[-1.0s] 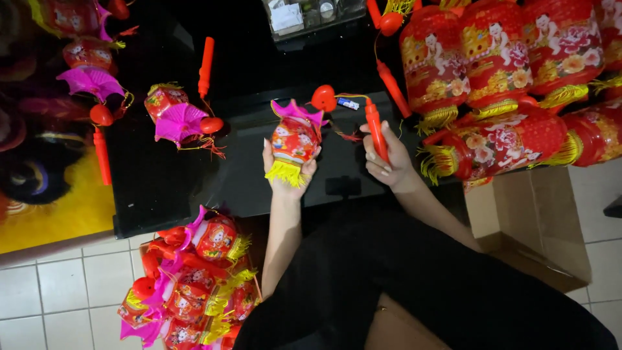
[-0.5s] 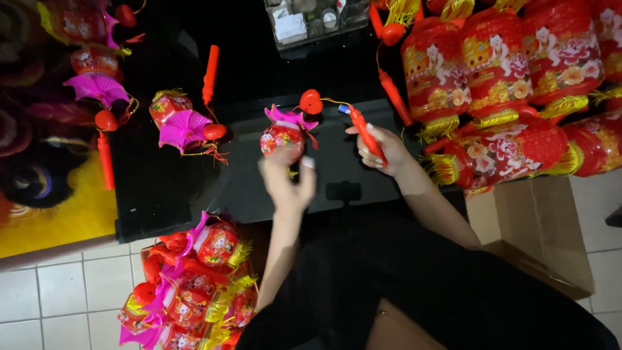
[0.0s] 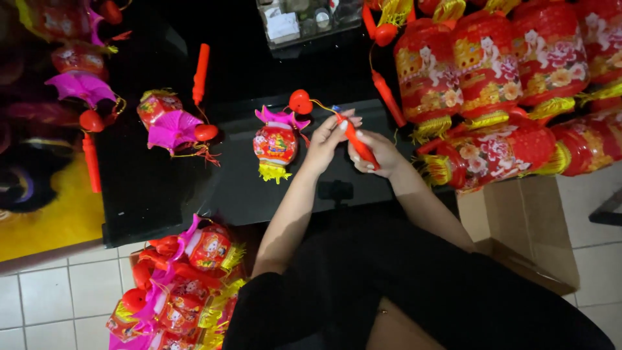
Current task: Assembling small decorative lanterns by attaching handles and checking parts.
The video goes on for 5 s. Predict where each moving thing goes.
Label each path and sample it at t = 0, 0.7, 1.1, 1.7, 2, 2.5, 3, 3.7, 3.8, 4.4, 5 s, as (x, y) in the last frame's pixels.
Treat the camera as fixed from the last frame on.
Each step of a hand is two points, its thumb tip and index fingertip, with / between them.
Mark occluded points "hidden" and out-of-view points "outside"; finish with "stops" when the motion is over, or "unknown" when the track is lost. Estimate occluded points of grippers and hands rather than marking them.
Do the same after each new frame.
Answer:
red plastic lantern handle: (358, 142) (355, 144) (348, 141) (343, 136) (344, 134) (343, 127) (344, 127) (344, 139) (356, 125) (328, 123) (335, 128)
small blue and white battery: (336, 109) (336, 109) (336, 109) (336, 109) (336, 109) (336, 109) (336, 109) (336, 109) (336, 109) (336, 109) (357, 98)
left hand: (345, 123)/(351, 111) (347, 135)/(350, 121) (345, 135)/(347, 121) (335, 129)/(335, 116) (328, 125)/(329, 112) (324, 122)/(325, 109) (324, 122)/(325, 109) (316, 117)/(320, 109) (314, 115)/(323, 114) (314, 118)/(326, 119) (323, 123)/(332, 124)
right hand: (359, 136)/(351, 142) (355, 134)/(350, 148) (350, 139)/(346, 147) (341, 144)/(344, 131) (350, 142)/(351, 132) (356, 139)/(360, 126) (358, 137)/(363, 126) (352, 142)/(361, 148) (354, 139)/(366, 146) (355, 109)/(358, 101) (367, 85)/(368, 78)

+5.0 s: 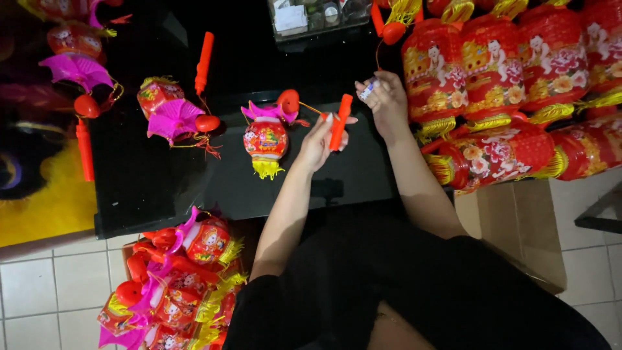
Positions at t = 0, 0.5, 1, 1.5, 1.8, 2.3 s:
red plastic lantern handle: (340, 122) (349, 126) (346, 124) (332, 113) (341, 108) (338, 121)
left hand: (329, 116)/(337, 118) (341, 127)/(350, 123) (342, 127)/(350, 122) (326, 116)/(332, 111) (330, 118)/(333, 112) (319, 110)/(320, 99)
right hand: (373, 80)/(375, 74) (374, 84)/(374, 77) (368, 88)/(368, 80) (337, 117)/(339, 92) (335, 125)/(337, 102) (343, 132)/(342, 115)

